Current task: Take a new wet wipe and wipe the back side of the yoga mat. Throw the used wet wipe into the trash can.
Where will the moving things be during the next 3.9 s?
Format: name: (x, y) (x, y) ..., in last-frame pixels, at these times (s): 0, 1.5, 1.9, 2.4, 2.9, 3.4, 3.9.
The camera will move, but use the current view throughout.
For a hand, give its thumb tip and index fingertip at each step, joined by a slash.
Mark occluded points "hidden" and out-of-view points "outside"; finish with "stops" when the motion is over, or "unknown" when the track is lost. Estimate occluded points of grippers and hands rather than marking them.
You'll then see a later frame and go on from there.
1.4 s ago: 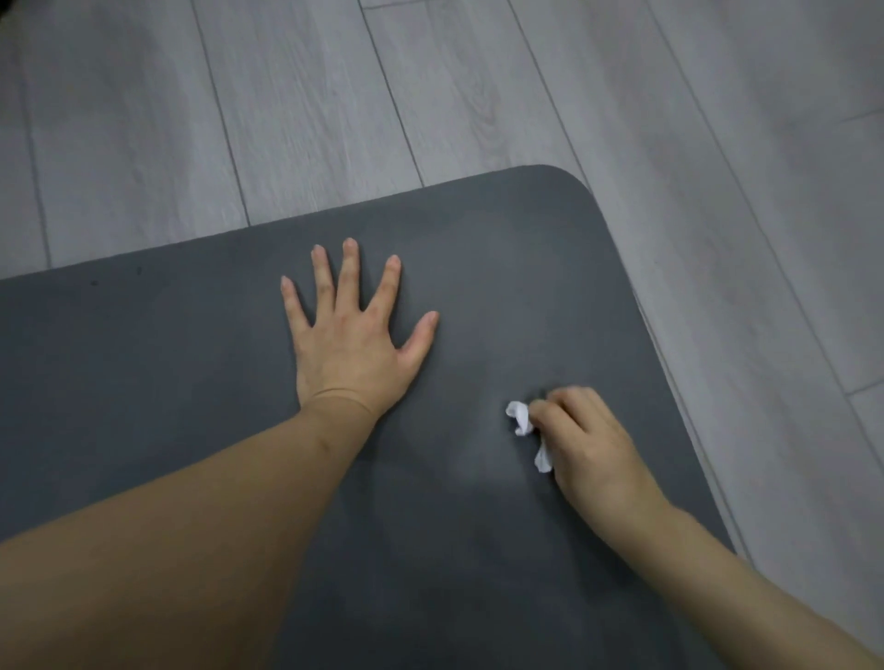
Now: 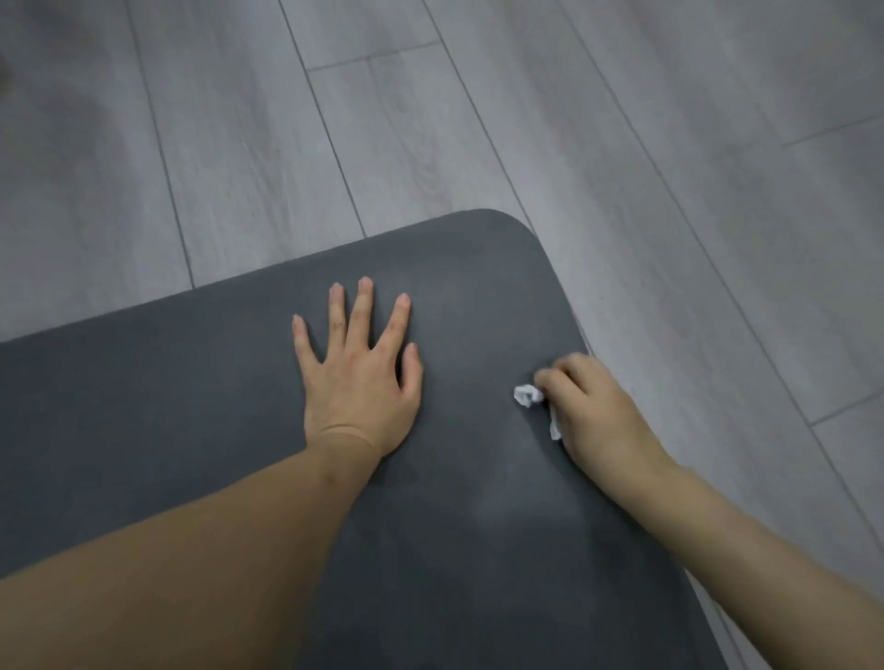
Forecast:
crumpled white wet wipe: (539, 406) (491, 401) (498, 396) (410, 557) hidden hidden hidden
left hand: (408, 346)/(399, 296) (399, 349)/(396, 299) (400, 350)/(397, 300) (415, 368)/(409, 307) outside unknown
right hand: (563, 413)/(548, 395) (509, 402)/(499, 393) (520, 395)/(511, 390) (432, 562)/(414, 571) unknown

